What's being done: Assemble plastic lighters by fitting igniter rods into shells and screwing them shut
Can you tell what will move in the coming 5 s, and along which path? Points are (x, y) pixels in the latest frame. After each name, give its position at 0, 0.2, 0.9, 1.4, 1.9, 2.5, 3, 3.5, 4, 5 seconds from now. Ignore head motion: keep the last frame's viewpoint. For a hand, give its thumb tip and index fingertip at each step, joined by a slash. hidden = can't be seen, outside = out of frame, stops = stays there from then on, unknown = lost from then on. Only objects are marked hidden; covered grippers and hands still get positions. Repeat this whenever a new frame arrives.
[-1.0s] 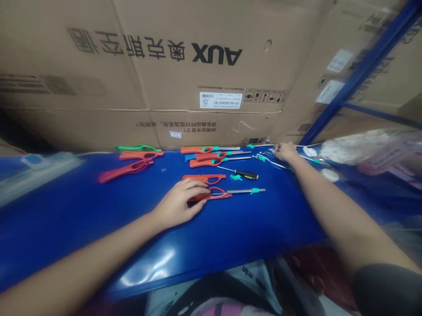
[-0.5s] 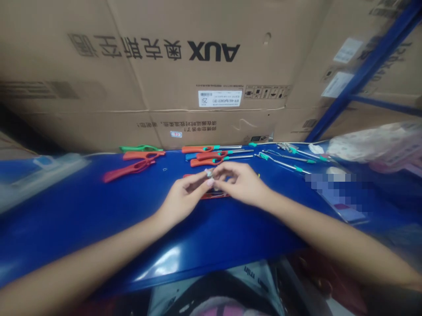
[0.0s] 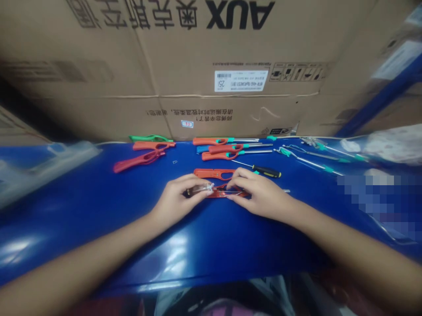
small translucent gas cartridge: (200, 189) (201, 192) (202, 195) (202, 196) (202, 196) (202, 197) (202, 197) (203, 199) (203, 200) (198, 196)
left hand: (210, 193)/(211, 188) (209, 194)/(214, 187) (211, 199)/(216, 192) (211, 199)/(216, 190) (211, 200)/(216, 191) (210, 200)/(216, 191) (212, 200)/(217, 192) (212, 201)/(217, 194) (214, 202)/(219, 193) (208, 199)/(212, 193)
right hand: (231, 196)/(229, 192) (231, 192)/(229, 191) (229, 190)/(224, 191) (225, 196)/(223, 193) (223, 196)/(223, 199) (224, 196)/(223, 199) (222, 197)/(219, 200) (222, 196)/(220, 200) (221, 197)/(220, 202) (244, 196)/(241, 197)

